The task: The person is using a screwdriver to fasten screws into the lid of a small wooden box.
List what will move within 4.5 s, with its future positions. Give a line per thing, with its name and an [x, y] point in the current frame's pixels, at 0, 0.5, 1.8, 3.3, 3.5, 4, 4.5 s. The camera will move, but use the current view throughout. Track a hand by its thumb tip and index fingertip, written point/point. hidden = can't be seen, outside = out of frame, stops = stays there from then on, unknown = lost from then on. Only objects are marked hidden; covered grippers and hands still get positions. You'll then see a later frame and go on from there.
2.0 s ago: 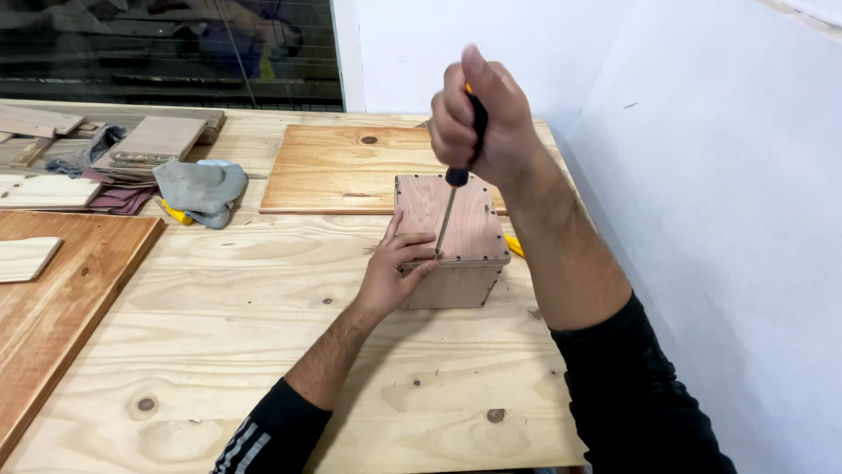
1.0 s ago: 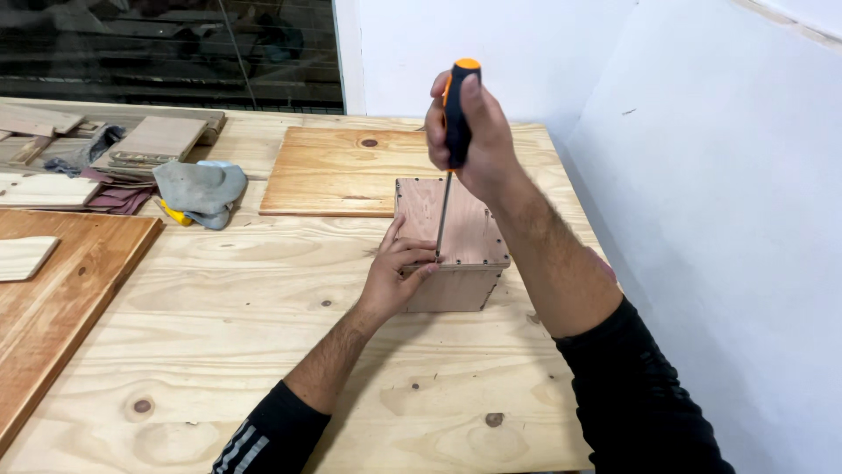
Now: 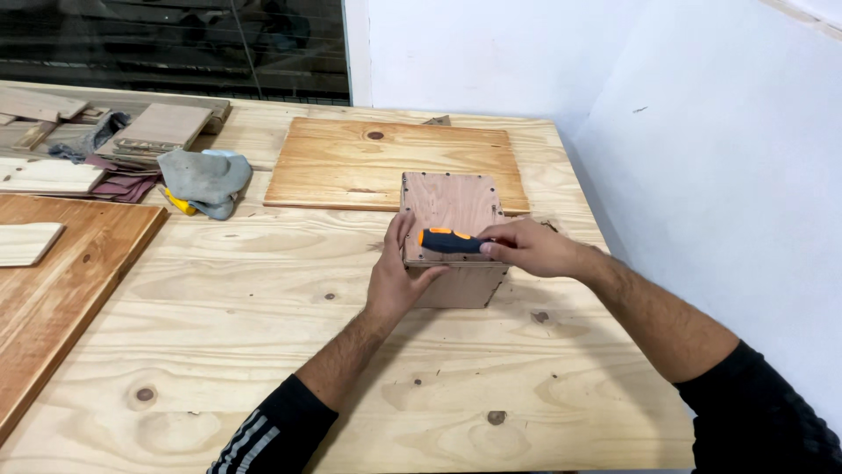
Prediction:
black and orange screwdriver: [479, 245] [482, 231] [503, 187] [489, 163] [487, 165] [475, 179] [471, 180]
left hand: [449, 269]/[398, 213] [448, 268]/[393, 207] [449, 267]/[436, 238] [449, 266]/[448, 253] stops
right hand: [488, 247]/[473, 246] [488, 236]/[481, 241] [504, 192]/[498, 198] [520, 95]/[497, 75] [514, 102]/[490, 87] [497, 117]/[494, 105] [478, 102]/[477, 127]

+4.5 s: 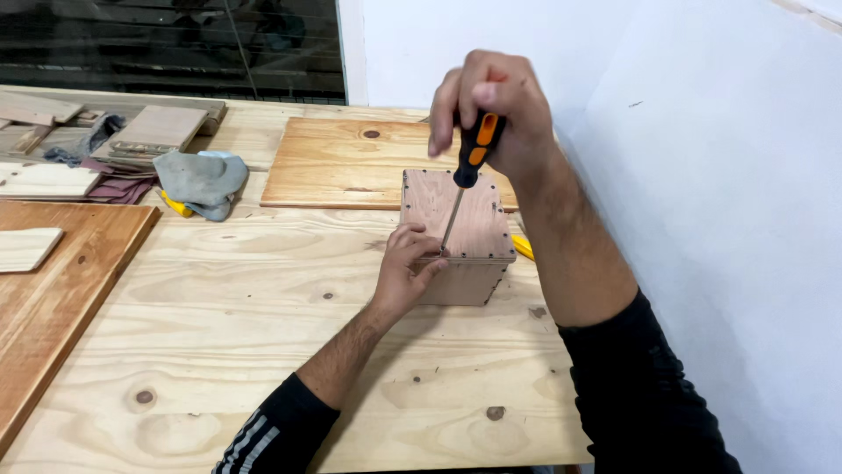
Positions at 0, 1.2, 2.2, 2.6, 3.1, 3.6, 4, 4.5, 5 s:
black and orange screwdriver: [466, 174] [474, 175] [462, 181] [485, 173] [470, 184] [484, 168] [491, 161] [481, 158] [482, 163]
left hand: [446, 261]/[445, 248] [446, 259]/[445, 246] [448, 261]/[447, 251] [447, 260]/[446, 250] [447, 267]/[441, 244] [422, 247]/[436, 251] [407, 244]/[425, 225] [432, 267]/[433, 231] [442, 265]/[436, 241]
right hand: [470, 96]/[471, 121] [496, 99]/[501, 137] [466, 79]/[466, 126] [545, 56]/[506, 100] [489, 81]/[482, 137] [521, 69]/[513, 123] [537, 59]/[506, 91] [533, 42]/[496, 83] [551, 44]/[502, 86]

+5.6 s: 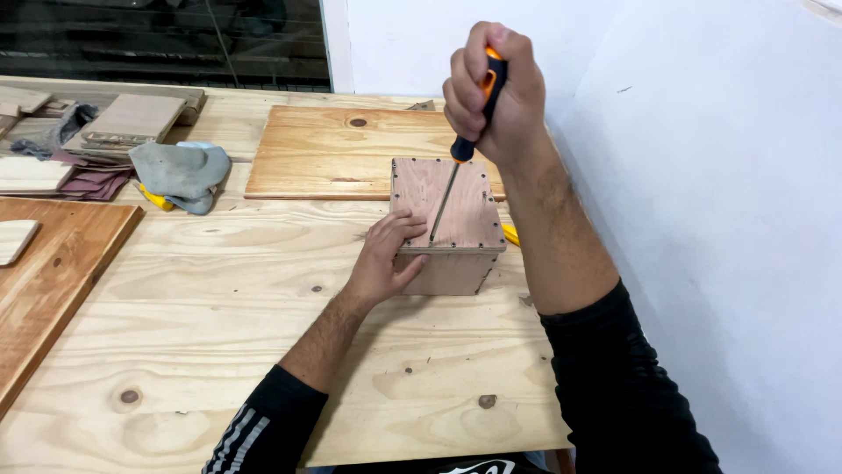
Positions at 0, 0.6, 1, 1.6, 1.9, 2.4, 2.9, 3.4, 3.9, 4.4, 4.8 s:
right hand: [490, 31]/[480, 78] [489, 28]/[485, 72] [464, 33]/[458, 69] [493, 47]/[468, 73] [489, 37]/[490, 82] [486, 39]/[486, 73] [477, 23]/[480, 68] [465, 24]/[461, 65] [482, 15]/[476, 66] [486, 31]/[483, 75] [480, 45]/[485, 91]

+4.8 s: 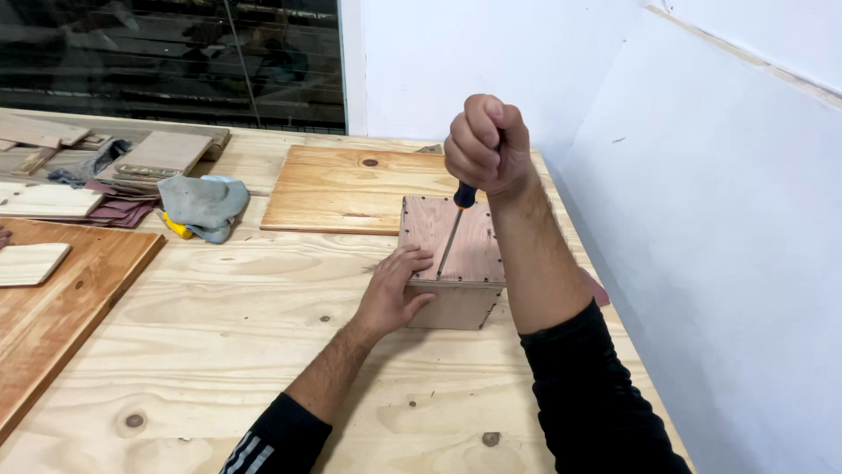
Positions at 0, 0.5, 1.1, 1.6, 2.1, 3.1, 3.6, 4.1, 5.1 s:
black and orange screwdriver: [466, 194] [470, 190] [466, 183] [464, 183] [470, 185] [466, 198] [448, 189] [460, 107] [450, 169]
left hand: [435, 298]/[431, 264] [436, 299]/[431, 264] [435, 296]/[431, 264] [435, 296]/[431, 264] [436, 297]/[431, 265] [527, 115]/[500, 148] [500, 84]/[468, 132] [474, 75]/[474, 105] [493, 90]/[471, 115]
right hand: [491, 105]/[494, 142] [494, 96]/[499, 133] [484, 93]/[474, 120] [479, 88]/[474, 119] [487, 95]/[482, 123] [481, 265]/[469, 253] [466, 279]/[472, 254] stops

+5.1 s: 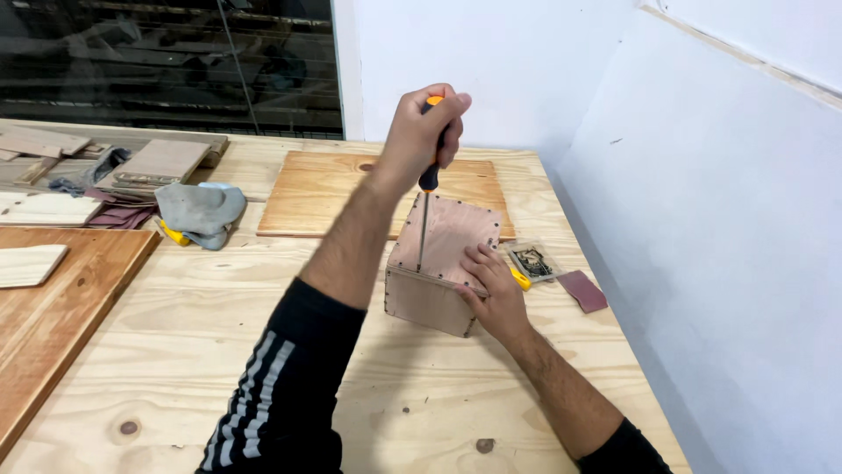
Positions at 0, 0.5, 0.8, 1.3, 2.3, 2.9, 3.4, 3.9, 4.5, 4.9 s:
left hand: [469, 99]/[448, 124] [471, 105]/[452, 127] [451, 79]/[427, 120] [456, 79]/[435, 121] [463, 76]/[440, 118] [465, 79]/[439, 120] [470, 84]/[442, 124] [466, 108]/[451, 135] [463, 90]/[440, 135] [438, 80]/[434, 123]

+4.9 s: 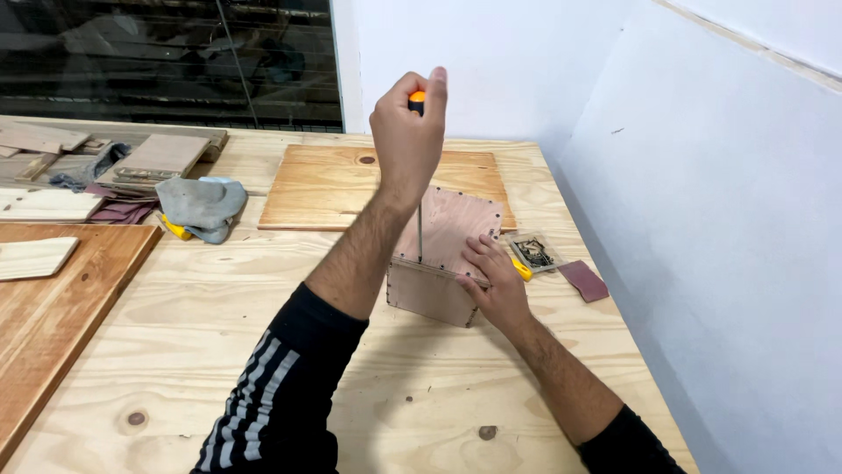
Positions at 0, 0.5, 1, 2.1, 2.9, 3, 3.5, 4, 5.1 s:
black and orange screwdriver: [420, 179] [431, 183] [423, 183] [438, 185] [426, 178] [429, 176] [441, 176] [421, 174] [412, 175]
left hand: [438, 72]/[434, 115] [456, 80]/[451, 120] [445, 69]/[435, 122] [495, 87]/[459, 129] [455, 77]/[441, 118] [461, 84]/[440, 116] [495, 113]/[467, 125] [445, 81]/[444, 103] [440, 96]/[432, 120]

